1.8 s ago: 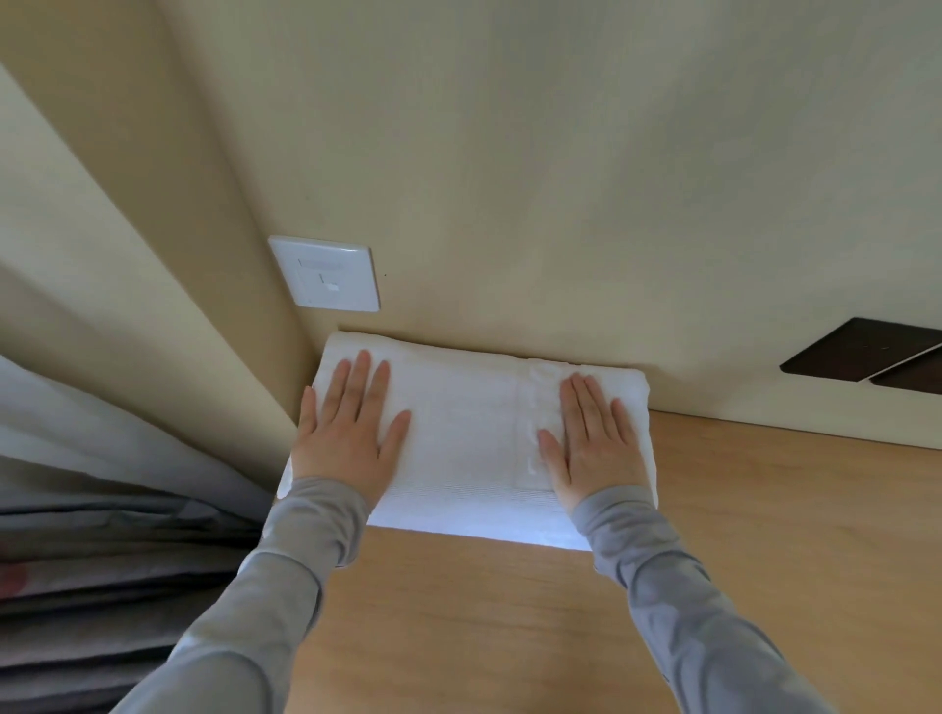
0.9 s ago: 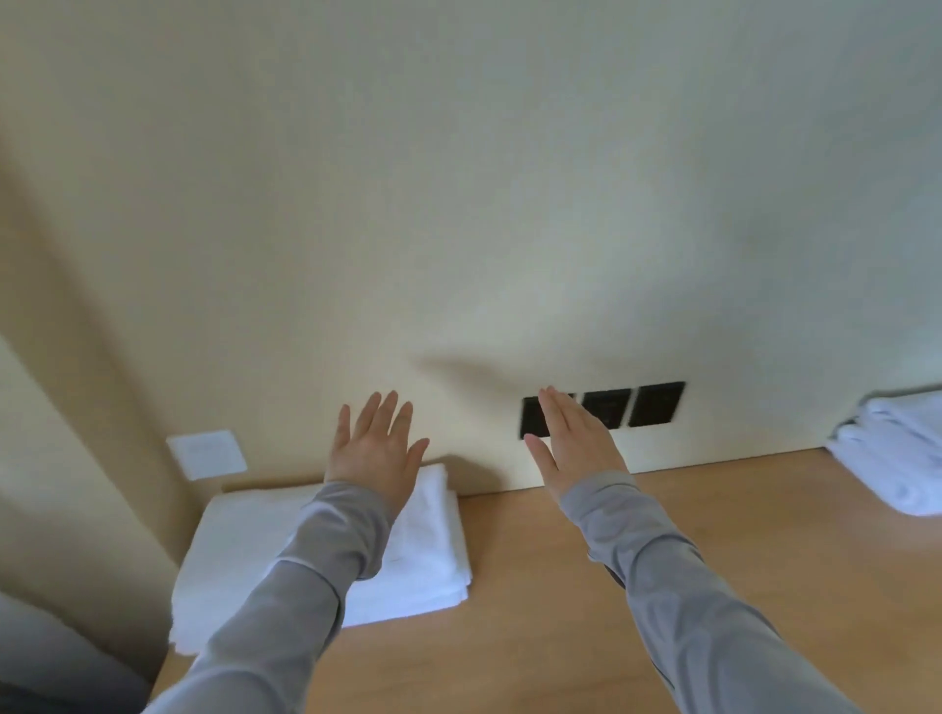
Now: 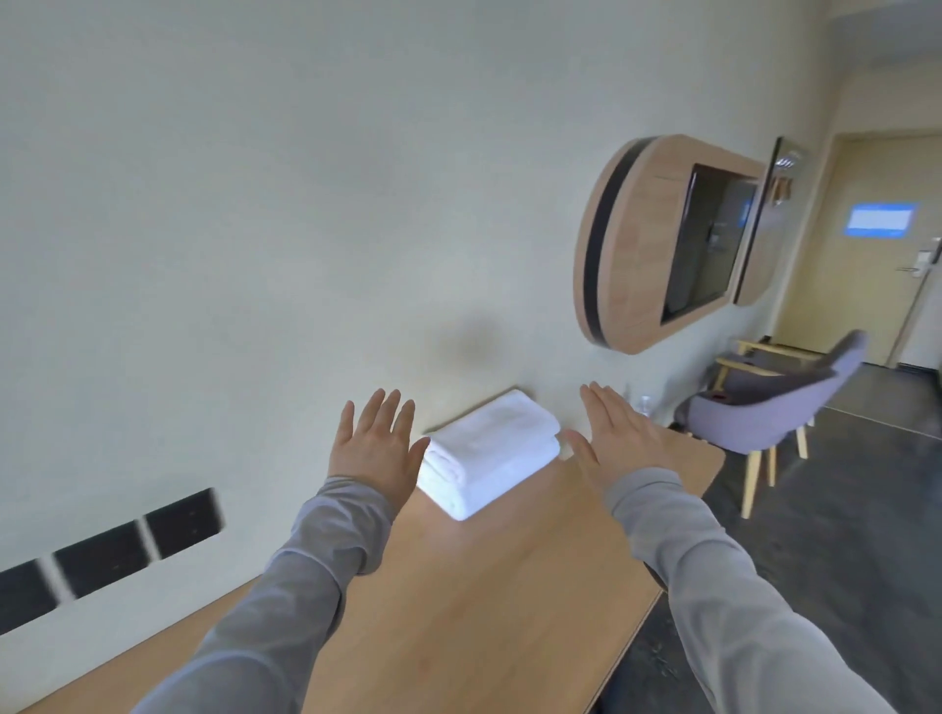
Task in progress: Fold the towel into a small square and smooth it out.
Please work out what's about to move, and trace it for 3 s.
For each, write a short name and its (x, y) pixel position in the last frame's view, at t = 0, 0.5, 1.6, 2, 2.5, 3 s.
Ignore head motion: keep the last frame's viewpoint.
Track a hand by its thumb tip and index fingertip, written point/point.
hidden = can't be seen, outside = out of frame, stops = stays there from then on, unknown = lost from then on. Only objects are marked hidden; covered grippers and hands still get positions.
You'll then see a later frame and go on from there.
plain white folded towel: (490, 437) (490, 437) (490, 437) (487, 442) (488, 432) (455, 418)
left hand: (422, 430)/(409, 389) (483, 384)/(467, 358) (486, 458)/(474, 490) (473, 440)/(480, 465) (467, 428)/(474, 445) (436, 421)/(443, 438)
right hand: (569, 426)/(584, 382) (579, 384)/(583, 355) (547, 435)/(551, 444) (531, 420)/(533, 440) (521, 405)/(520, 404) (496, 384)/(495, 385)

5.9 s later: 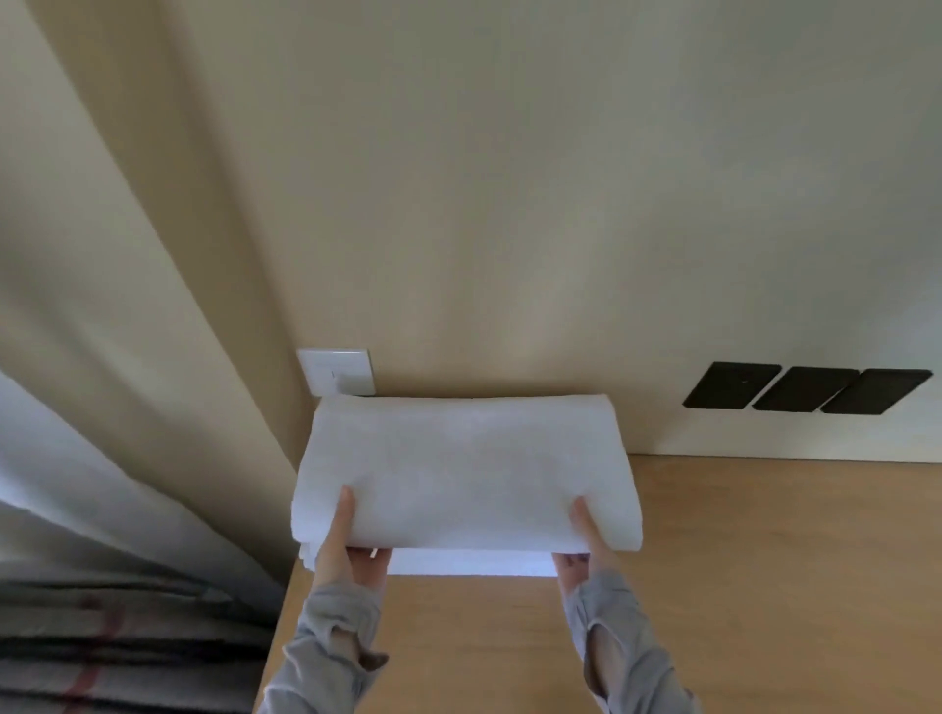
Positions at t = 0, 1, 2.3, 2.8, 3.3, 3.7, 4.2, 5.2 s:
plain white folded towel: (468, 471) (457, 460) (671, 483) stops
left hand: (355, 489)/(353, 484) (341, 419)/(321, 441) (434, 384)/(416, 343) (809, 392)/(768, 315) outside unknown
right hand: (569, 504)/(572, 501) (563, 412)/(588, 430) (541, 397)/(556, 351) outside unknown

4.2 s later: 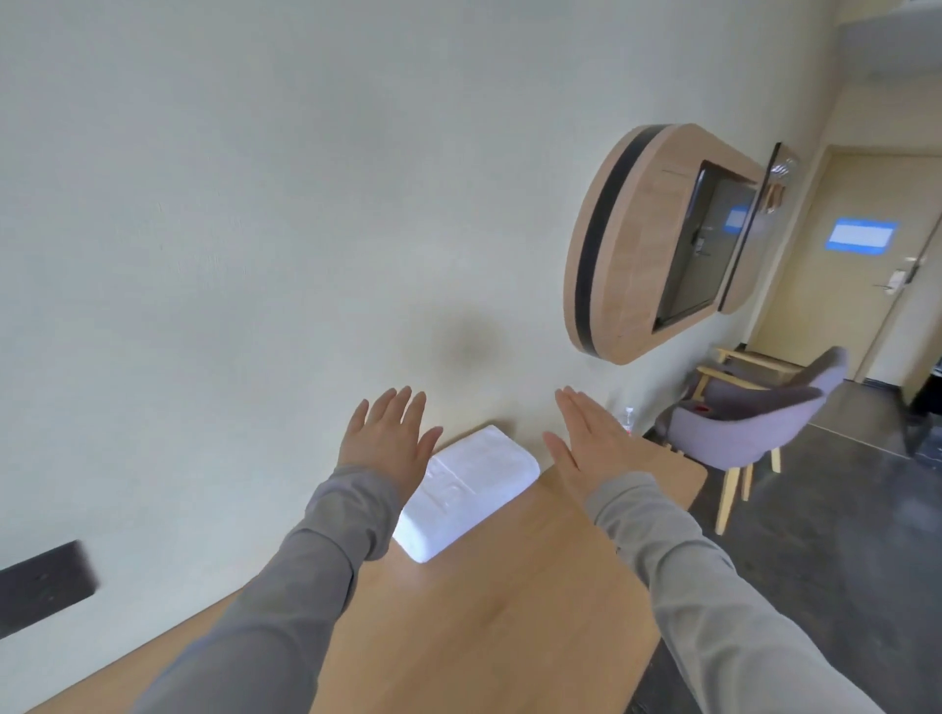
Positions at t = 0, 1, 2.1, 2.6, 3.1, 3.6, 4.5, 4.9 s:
white folded towel with embossed letters: (465, 490) (465, 490) (463, 476) (429, 476) (370, 478) outside hidden hidden
left hand: (433, 420)/(420, 381) (453, 404)/(430, 392) (436, 493)/(447, 513) unknown
right hand: (548, 428)/(559, 387) (519, 385)/(515, 367) (503, 452)/(501, 473) unknown

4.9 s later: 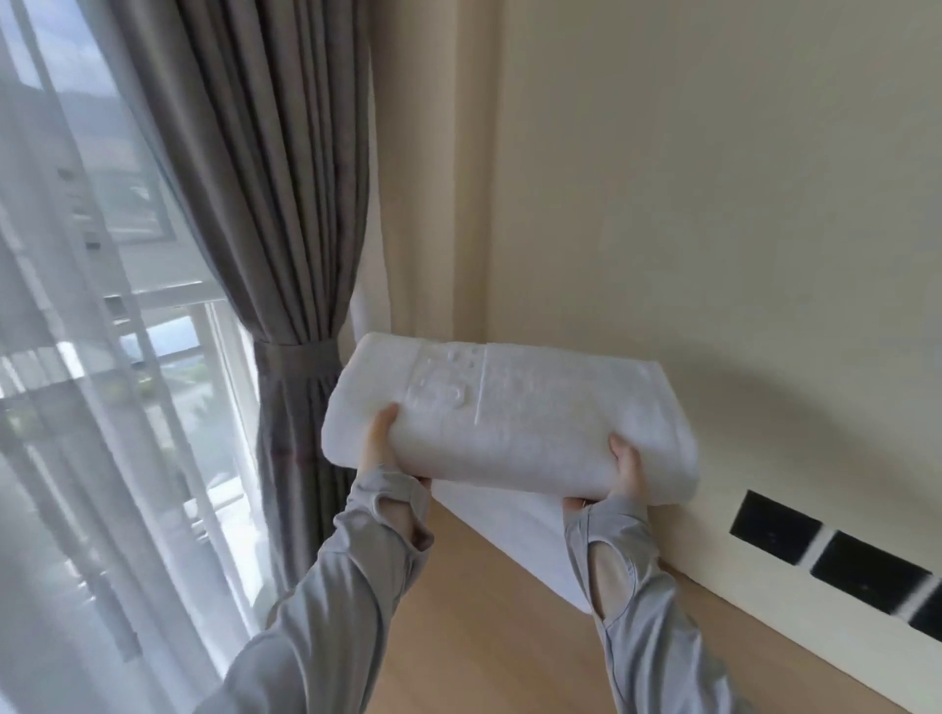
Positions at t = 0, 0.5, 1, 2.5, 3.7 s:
white folded towel with embossed letters: (509, 417) (528, 382) (529, 430) (535, 442) (534, 441)
left hand: (402, 399)/(406, 429) (469, 357)/(471, 377) (472, 402)/(476, 415) (474, 391)/(460, 412) (512, 403)/(523, 385)
right hand: (599, 429)/(599, 432) (588, 407)/(587, 413) (575, 460)/(588, 485) (627, 458)/(645, 487) (599, 441)/(621, 430)

